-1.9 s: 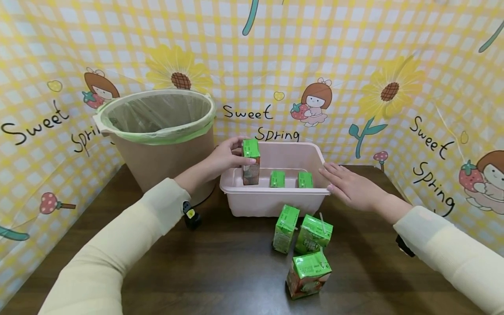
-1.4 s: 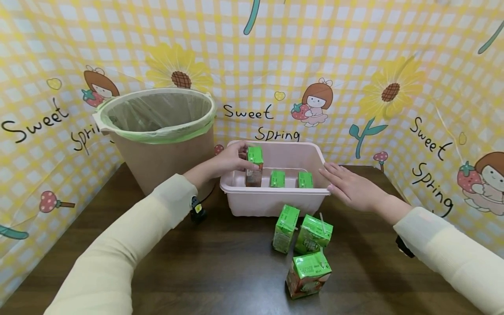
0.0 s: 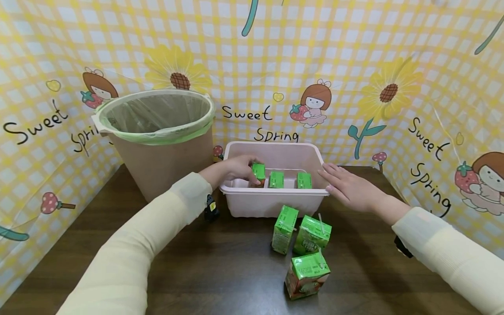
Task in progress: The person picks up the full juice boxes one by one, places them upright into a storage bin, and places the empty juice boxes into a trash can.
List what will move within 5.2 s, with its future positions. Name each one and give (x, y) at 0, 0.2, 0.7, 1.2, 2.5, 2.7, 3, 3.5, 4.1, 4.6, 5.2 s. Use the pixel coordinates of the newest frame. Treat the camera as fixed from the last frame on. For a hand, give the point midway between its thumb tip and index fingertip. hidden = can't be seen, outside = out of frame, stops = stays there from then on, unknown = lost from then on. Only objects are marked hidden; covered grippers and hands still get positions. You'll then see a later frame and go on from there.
left hand: (254, 174) (254, 174) (252, 178) (250, 178) (252, 155) (251, 151) (242, 142) (205, 129) (144, 120) (127, 133) (124, 138)

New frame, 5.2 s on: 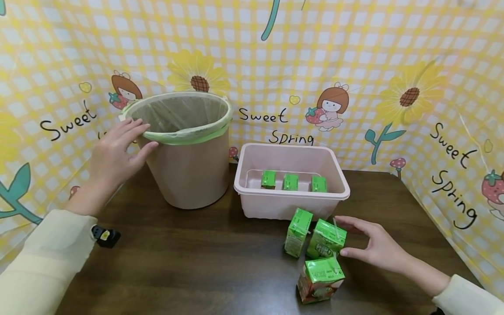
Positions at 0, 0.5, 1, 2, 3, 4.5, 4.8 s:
green juice box with straw: (327, 240) (327, 240) (326, 240) (334, 235) (324, 196) (224, 89) (207, 88)
right hand: (327, 233) (324, 235) (322, 236) (331, 227) (324, 188) (223, 80) (203, 77)

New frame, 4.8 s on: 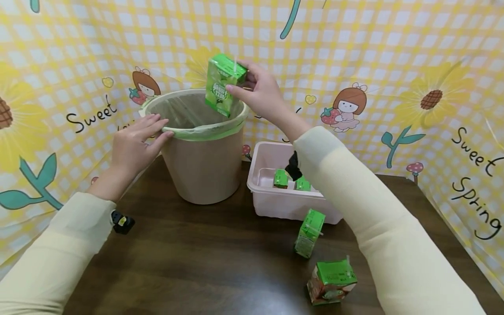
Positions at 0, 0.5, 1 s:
green juice box with straw: (225, 86) (214, 93) (210, 101)
right hand: (222, 75) (208, 83) (204, 92)

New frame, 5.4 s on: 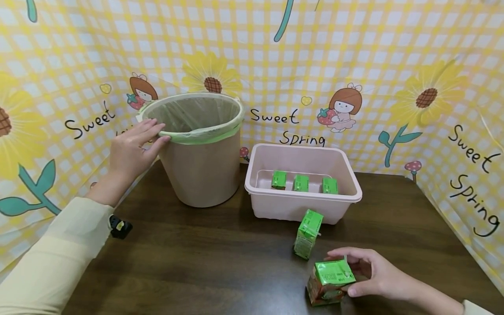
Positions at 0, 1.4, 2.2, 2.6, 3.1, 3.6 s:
red juice box with green top and straw: (330, 283) (332, 271) (320, 206) (302, 162) (262, 123) (222, 89)
right hand: (328, 268) (330, 259) (320, 194) (304, 152) (265, 113) (223, 78)

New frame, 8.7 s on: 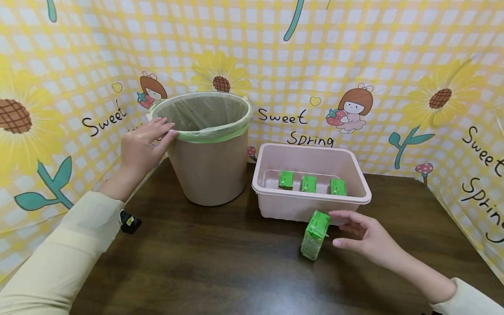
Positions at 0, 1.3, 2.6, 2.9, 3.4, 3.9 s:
green juice box with straw: (315, 235) (315, 236) (306, 212) (295, 181) (275, 122) (244, 93)
right hand: (322, 225) (311, 226) (305, 203) (295, 170) (274, 109) (241, 78)

